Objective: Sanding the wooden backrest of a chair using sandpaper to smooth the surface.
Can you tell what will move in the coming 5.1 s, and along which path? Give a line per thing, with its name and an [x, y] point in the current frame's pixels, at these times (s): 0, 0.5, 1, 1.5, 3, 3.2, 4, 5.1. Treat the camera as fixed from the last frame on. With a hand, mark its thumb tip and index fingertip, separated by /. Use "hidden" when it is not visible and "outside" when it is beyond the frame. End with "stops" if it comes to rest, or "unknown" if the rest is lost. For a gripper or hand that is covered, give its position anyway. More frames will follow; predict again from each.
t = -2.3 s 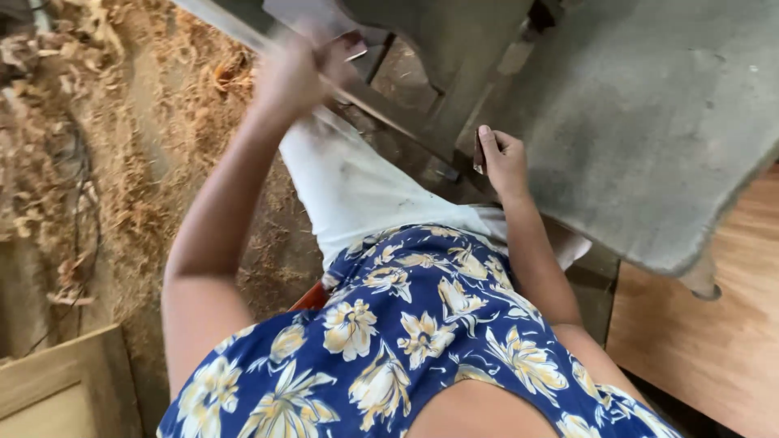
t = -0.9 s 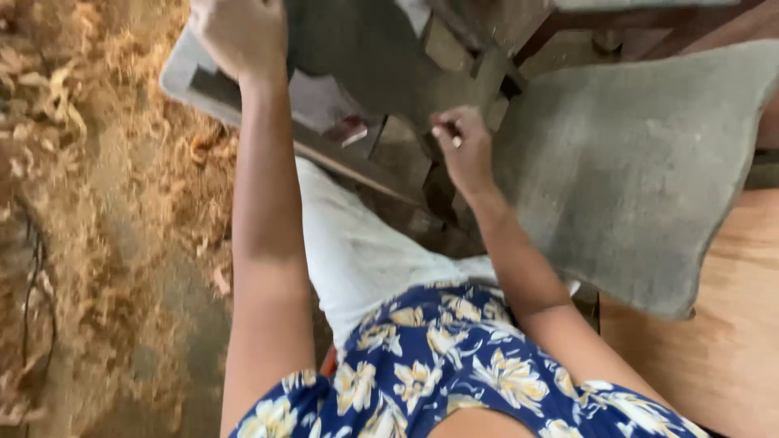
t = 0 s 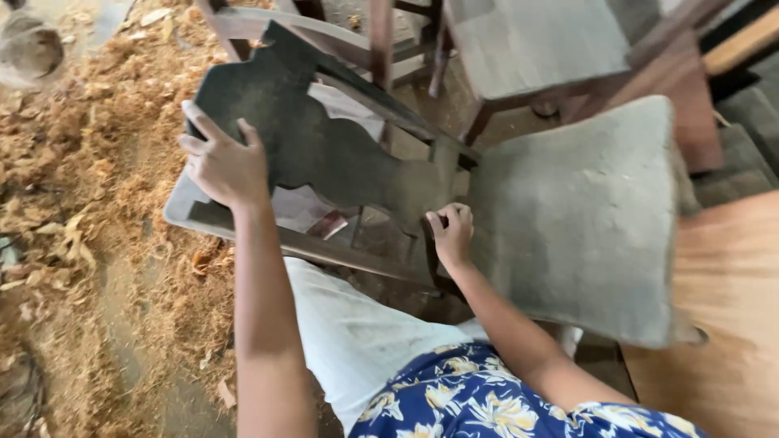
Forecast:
dark wooden chair with carved backrest: [448, 183] [436, 188] [436, 188] [436, 188] [436, 188] [436, 188] [436, 188] [429, 196]
folded reddish-brown sandpaper: [438, 221] [448, 248] [451, 261] [449, 263] [429, 260] [432, 262] [436, 264] [321, 192]
left hand: [245, 130]/[188, 109] [444, 258]/[438, 229] [443, 259]/[437, 257] [438, 254]/[432, 245] [426, 265]/[417, 251] [428, 268]/[423, 255] [432, 265]/[431, 260] [197, 197]/[200, 178]
right hand: [427, 214]/[437, 219] [456, 236]/[453, 244] [458, 240]/[460, 250] [450, 277]/[460, 241] [433, 250]/[435, 253] [436, 250]/[437, 252] [440, 254]/[439, 249] [331, 196]/[321, 188]

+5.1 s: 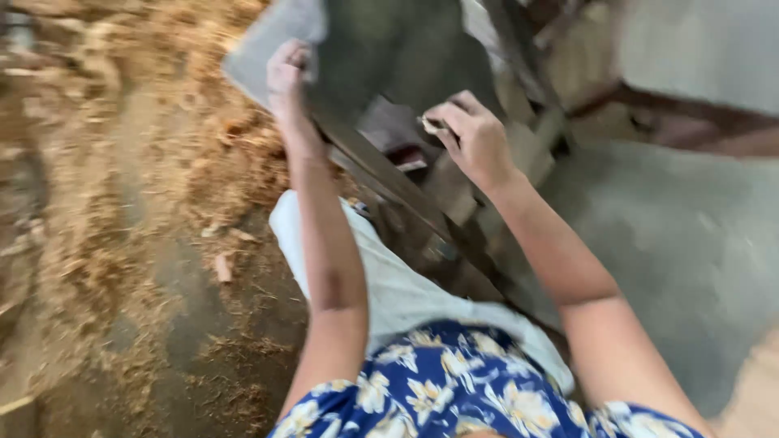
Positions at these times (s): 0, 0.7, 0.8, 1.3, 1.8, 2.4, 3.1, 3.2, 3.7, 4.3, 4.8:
dark wooden chair with carved backrest: [517, 170] [522, 180] [523, 184] [528, 177] [534, 172] [534, 172] [532, 167] [529, 165] [537, 181] [534, 169] [531, 172]
folded reddish-brown sandpaper: [432, 125] [424, 123] [422, 123] [425, 126] [423, 124] [429, 126] [436, 136] [443, 159] [511, 114] [482, 126] [459, 155]
left hand: [295, 74]/[303, 51] [302, 85]/[307, 87] [304, 83]/[308, 85] [305, 81]/[309, 79] [307, 84]/[311, 85] [318, 79]/[322, 84] [310, 77]/[317, 74] [309, 81]/[315, 81] [312, 77]/[315, 82] [306, 75]/[308, 76] [301, 76]/[306, 73]
right hand: [440, 134]/[435, 121] [407, 137]/[437, 133] [410, 134]/[434, 132] [411, 131]/[432, 128] [411, 134]/[436, 132] [414, 127]/[442, 135] [421, 132]/[447, 143] [434, 154]/[458, 164] [484, 103]/[498, 123] [473, 104]/[479, 127] [452, 140]/[463, 158]

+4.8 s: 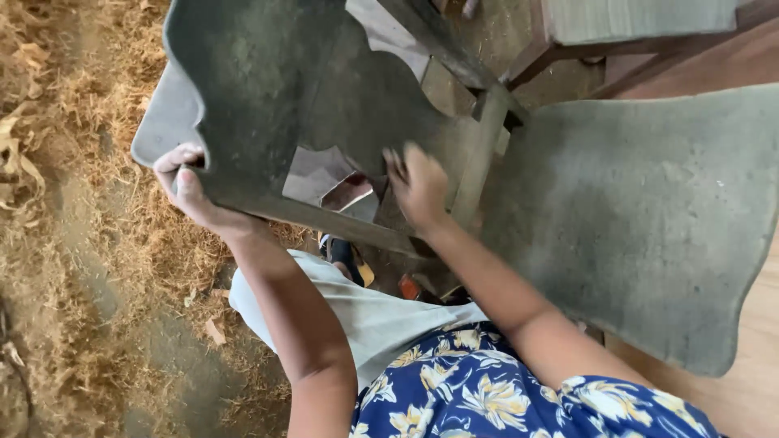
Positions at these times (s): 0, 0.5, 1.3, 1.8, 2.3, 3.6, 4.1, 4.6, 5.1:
dark wooden chair with carved backrest: [477, 156] [491, 161] [505, 163] [502, 171] [507, 164] [495, 171] [496, 168] [494, 168] [490, 165]
folded reddish-brown sandpaper: [398, 165] [405, 148] [401, 144] [395, 147] [400, 149] hidden hidden hidden hidden
left hand: [185, 165]/[192, 155] [202, 162]/[209, 155] [227, 158]/[229, 154] [219, 162]/[232, 159] [212, 162]/[231, 164] [205, 162]/[224, 163] [203, 167]/[228, 167] [206, 160]/[226, 159] [204, 157]/[223, 156]
right hand: [386, 153]/[403, 167] [389, 141]/[413, 157] [395, 131]/[402, 141] [386, 134]/[399, 144] [393, 138]/[403, 149] [394, 104]/[399, 123] [384, 105]/[393, 124] [382, 99]/[392, 121] [375, 95]/[386, 116]

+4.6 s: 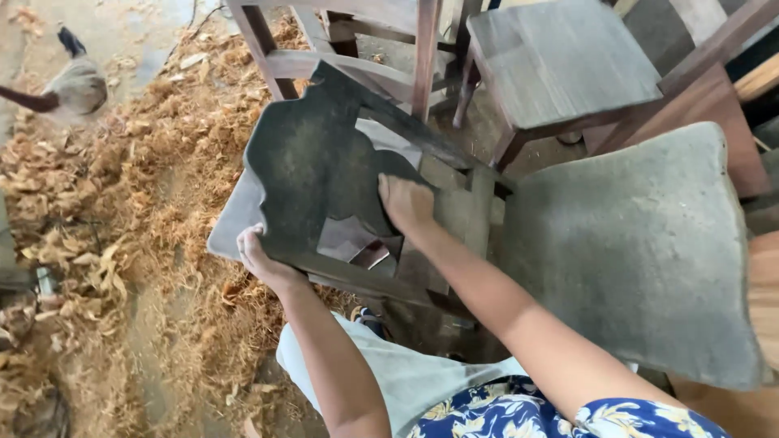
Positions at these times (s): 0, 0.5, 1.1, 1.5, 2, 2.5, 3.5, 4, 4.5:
left hand: [251, 227]/[265, 227] [249, 226]/[263, 226] [245, 226]/[260, 226] [248, 225]/[262, 227] [244, 230]/[259, 232] [238, 237]/[254, 234] [393, 183]/[359, 155] [474, 271]/[471, 243] [474, 279]/[476, 258]
right hand: [379, 180]/[390, 197] [374, 178]/[386, 194] [383, 166]/[395, 184] [384, 190]/[394, 204] [366, 183]/[379, 198] [473, 203]/[473, 218] [481, 292]/[482, 292] [476, 297]/[475, 293] [478, 295]/[476, 296]

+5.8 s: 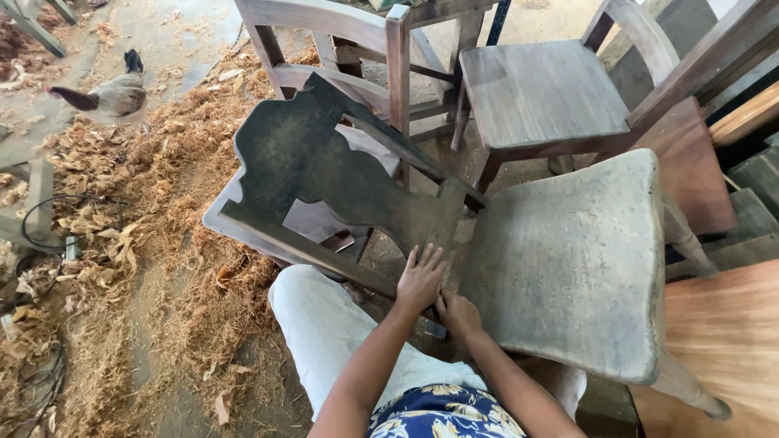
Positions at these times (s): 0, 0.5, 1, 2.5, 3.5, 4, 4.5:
left hand: [438, 281]/[443, 264] [438, 281]/[444, 264] [439, 279]/[443, 264] [456, 278]/[447, 271] [598, 317]/[626, 275] unknown
right hand: [439, 297]/[443, 305] [440, 296]/[443, 306] [441, 295]/[442, 302] [446, 298]/[450, 277] [449, 304]/[444, 300] [471, 317]/[468, 314] [437, 302]/[439, 302]

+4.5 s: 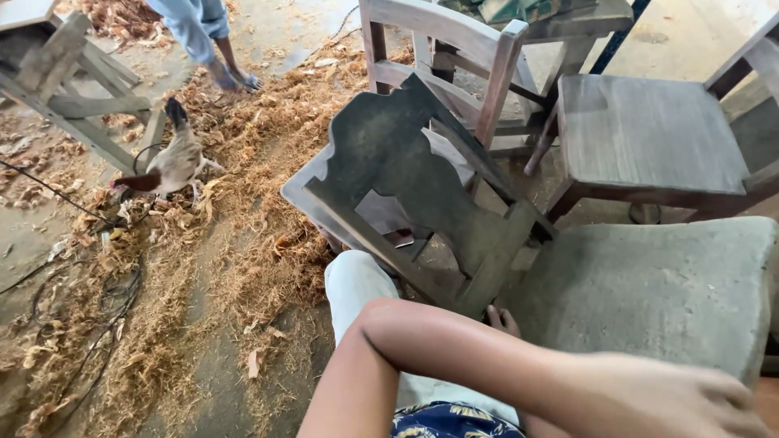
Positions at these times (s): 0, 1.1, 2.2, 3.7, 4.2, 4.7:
dark wooden chair with carved backrest: [502, 249] [503, 246] [501, 245] [503, 231] stops
right hand: [476, 322]/[477, 321] [430, 182]/[432, 169] [458, 196]/[467, 183] [455, 231]/[462, 210] [453, 196]/[449, 188] [453, 197]/[454, 185]

